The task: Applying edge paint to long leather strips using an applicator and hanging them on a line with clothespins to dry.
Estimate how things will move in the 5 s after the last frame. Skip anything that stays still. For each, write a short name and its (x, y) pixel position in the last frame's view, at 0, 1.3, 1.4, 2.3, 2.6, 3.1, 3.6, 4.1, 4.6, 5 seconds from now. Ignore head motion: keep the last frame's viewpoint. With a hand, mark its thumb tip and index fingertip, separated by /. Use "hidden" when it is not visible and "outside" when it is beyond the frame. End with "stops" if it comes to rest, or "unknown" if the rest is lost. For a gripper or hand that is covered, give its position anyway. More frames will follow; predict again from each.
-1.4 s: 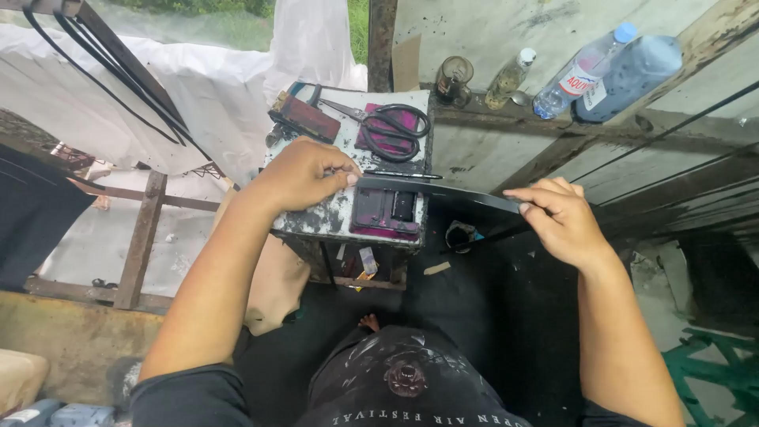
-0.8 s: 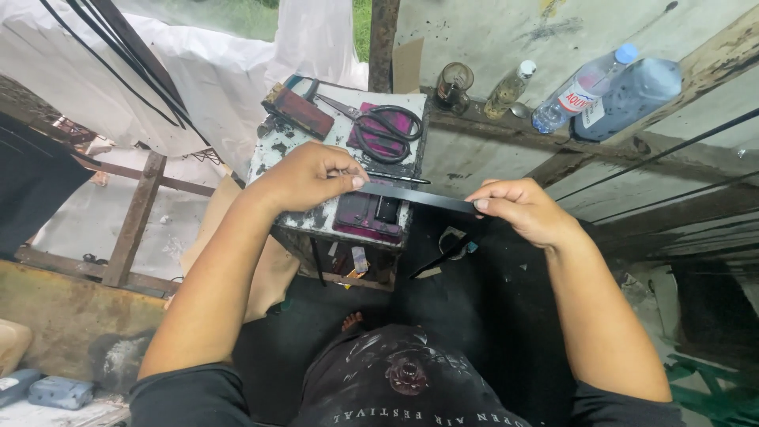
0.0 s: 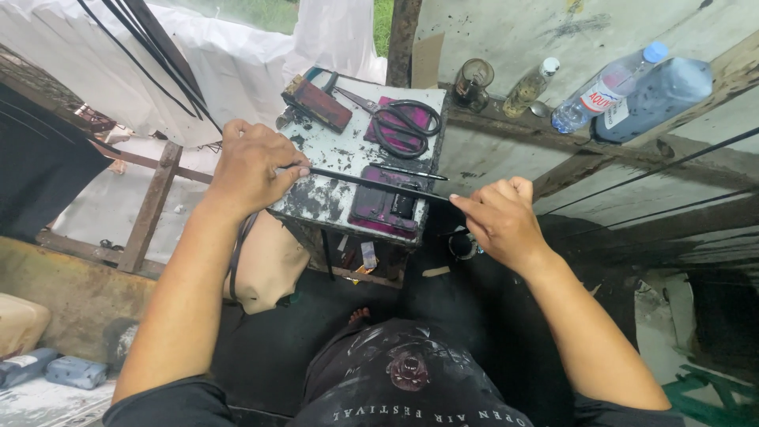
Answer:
long black leather strip: (379, 185) (444, 202) (453, 205) (484, 218) (498, 223) (527, 225) (507, 210) (498, 206) (551, 227) (642, 300)
left hand: (303, 171)/(304, 165) (375, 183)/(372, 186) (383, 185)/(380, 188) (406, 195)/(407, 197) (424, 201)/(420, 204) (431, 190)/(421, 195) (409, 185)/(408, 189) (407, 191)/(407, 188) (460, 190)/(465, 185) (676, 216)/(670, 237)
right hand: (467, 206)/(457, 204) (530, 226)/(520, 224) (537, 227)/(528, 226) (579, 243)/(562, 241) (593, 249)/(576, 246) (632, 252)/(625, 245) (606, 232)/(595, 231) (593, 233)/(584, 230) (651, 284)/(642, 277) (656, 360)/(649, 348)

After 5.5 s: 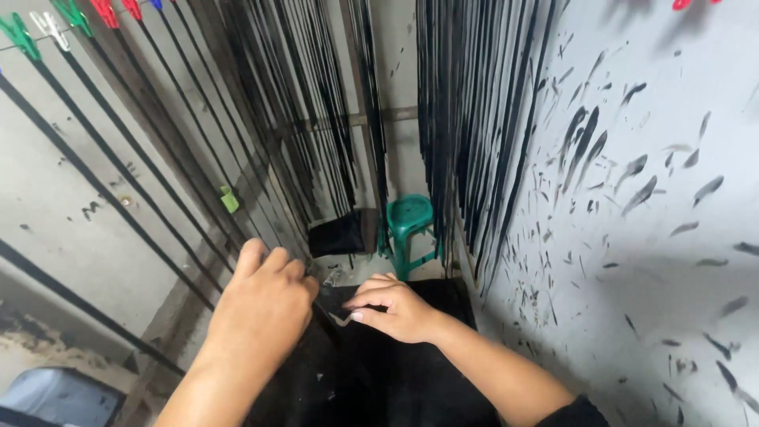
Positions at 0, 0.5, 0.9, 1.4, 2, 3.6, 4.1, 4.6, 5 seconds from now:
long black leather strip: (325, 320) (392, 247) (412, 192) (434, 167) (430, 151) (491, 93) (501, 91) (495, 78) (485, 84)
left hand: (298, 296)/(300, 296) (372, 209)/(366, 206) (493, 36)/outside outside outside unknown
right hand: (353, 315)/(344, 307) (384, 213)/(383, 204) (412, 161)/(411, 151) (436, 137)/(436, 131) (430, 125)/(431, 119) (500, 23)/(502, 3) (513, 14)/outside (506, 4)/outside (510, 19)/(486, 20)

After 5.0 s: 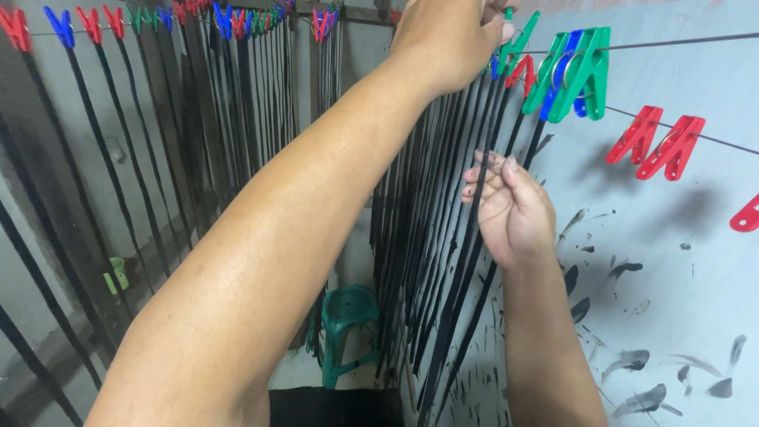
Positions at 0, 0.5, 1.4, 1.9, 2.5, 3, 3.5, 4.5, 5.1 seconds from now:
long black leather strip: (472, 225) (447, 240) (429, 250) (428, 251) (425, 258) hidden hidden hidden hidden
green plastic clothespin: (516, 43) (485, 50) (478, 46) (480, 42) (473, 53) hidden hidden hidden hidden
left hand: (508, 27)/(499, 26) (474, 33)/(479, 20) (468, 31)/(467, 29) (469, 22)/(472, 30) (403, 132)/(406, 107) outside/(298, 426) unknown
right hand: (507, 162)/(479, 156) (473, 224)/(448, 219) (451, 248)/(427, 245) (451, 249)/(426, 248) (446, 252)/(420, 252) (470, 272)/(455, 273) (353, 378)/(341, 372) outside outside

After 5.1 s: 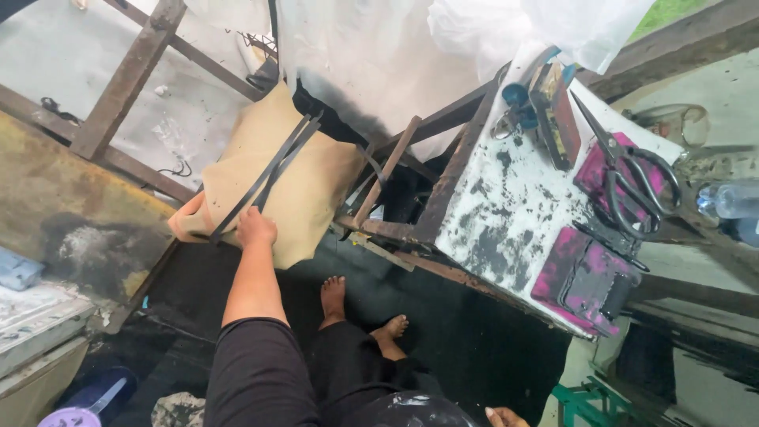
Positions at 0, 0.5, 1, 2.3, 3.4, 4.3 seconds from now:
long black leather strip: (273, 176) (282, 187) (306, 233) (475, 298) (576, 309) (627, 265)
left hand: (269, 218)/(254, 210) (274, 230)/(268, 227) (321, 278)/(322, 264) outside/(585, 379) outside outside
right hand: (484, 405)/(485, 414) (479, 411)/(480, 418) (392, 352)/(388, 328) (518, 419)/(493, 395) (706, 408)/(695, 397) (638, 307)/(653, 303)

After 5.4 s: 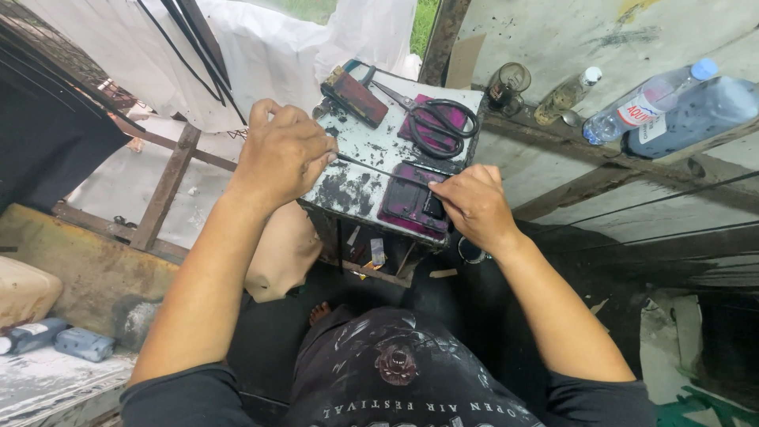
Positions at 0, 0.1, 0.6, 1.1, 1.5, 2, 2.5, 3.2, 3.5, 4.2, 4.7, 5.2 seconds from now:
long black leather strip: (379, 172) (383, 173) (423, 185) (461, 196) (477, 202) (450, 195) (396, 183) (449, 198) (469, 205) (451, 209) (393, 183) (416, 191)
left hand: (330, 151)/(331, 149) (333, 156)/(335, 154) (374, 166)/(375, 168) (417, 180)/(416, 183) (437, 188)/(435, 189) (434, 195)/(437, 187) (357, 178)/(360, 170) (410, 190)/(410, 187) (430, 196)/(431, 194) (429, 197)/(436, 195) (344, 171)/(346, 167) (369, 176)/(370, 177)
right hand: (438, 190)/(434, 190) (442, 193)/(438, 193) (481, 204)/(474, 204) (523, 213)/(518, 214) (543, 219)/(537, 220) (473, 202)/(465, 201) (454, 200)/(443, 197) (505, 218)/(497, 215) (526, 225)/(516, 223) (479, 215)/(471, 210) (456, 206)/(444, 198) (480, 212)/(469, 206)

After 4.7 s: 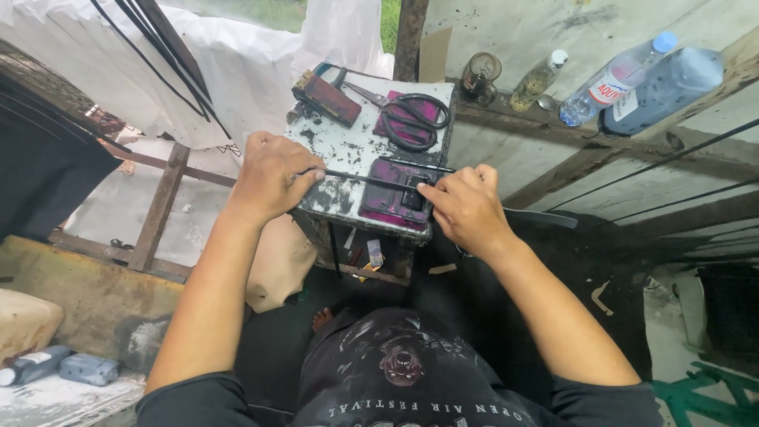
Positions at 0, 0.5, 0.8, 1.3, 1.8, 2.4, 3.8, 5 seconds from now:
long black leather strip: (370, 180) (393, 187) (420, 193) (456, 198) (470, 202) (412, 185) (426, 191) (475, 205)
left hand: (321, 172)/(323, 168) (346, 176)/(347, 176) (375, 178)/(373, 182) (412, 189)/(408, 189) (429, 189)/(429, 190) (360, 176)/(370, 172) (374, 180)/(375, 177) (446, 190)/(444, 191)
right hand: (434, 198)/(422, 191) (458, 202)/(447, 196) (486, 207)/(475, 205) (521, 210)/(509, 207) (526, 212)/(515, 209) (477, 193)/(464, 186) (498, 207)/(485, 206) (519, 208)/(504, 204)

